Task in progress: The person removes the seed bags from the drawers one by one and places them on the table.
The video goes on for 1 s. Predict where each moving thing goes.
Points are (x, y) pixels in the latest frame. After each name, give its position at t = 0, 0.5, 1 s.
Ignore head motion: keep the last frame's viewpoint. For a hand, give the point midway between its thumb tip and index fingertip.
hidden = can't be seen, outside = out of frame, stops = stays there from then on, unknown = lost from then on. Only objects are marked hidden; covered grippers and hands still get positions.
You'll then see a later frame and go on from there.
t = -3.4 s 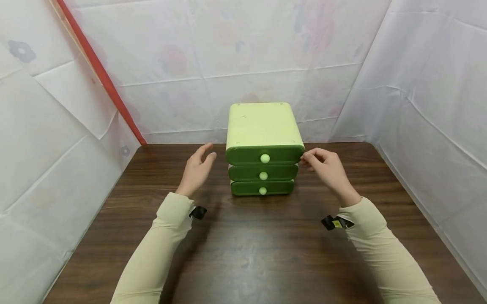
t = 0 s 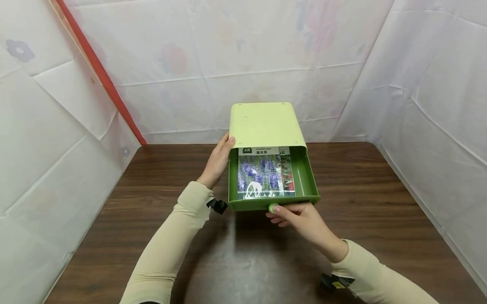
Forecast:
right hand: (265, 210) (266, 213) (281, 203)

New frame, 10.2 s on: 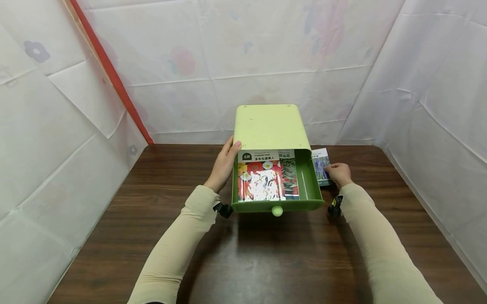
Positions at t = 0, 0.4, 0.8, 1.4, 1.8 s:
right hand: (320, 169) (319, 175) (320, 177) (323, 164) (321, 136)

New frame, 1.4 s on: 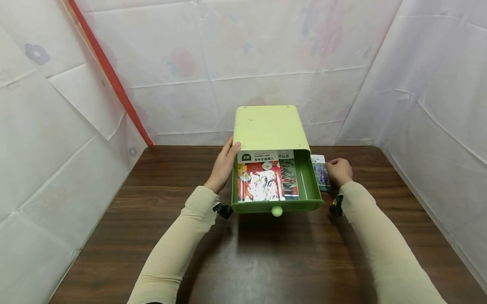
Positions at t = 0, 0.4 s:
right hand: (323, 164) (320, 136)

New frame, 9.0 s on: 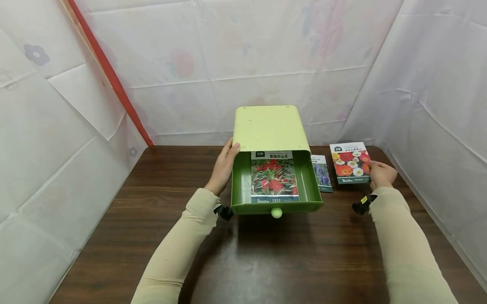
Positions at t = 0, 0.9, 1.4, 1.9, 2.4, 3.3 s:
red and white poppy seed packet: (351, 163) (340, 171) (339, 172) stops
right hand: (363, 161) (352, 170) (349, 175) (350, 175) (351, 158) (310, 131)

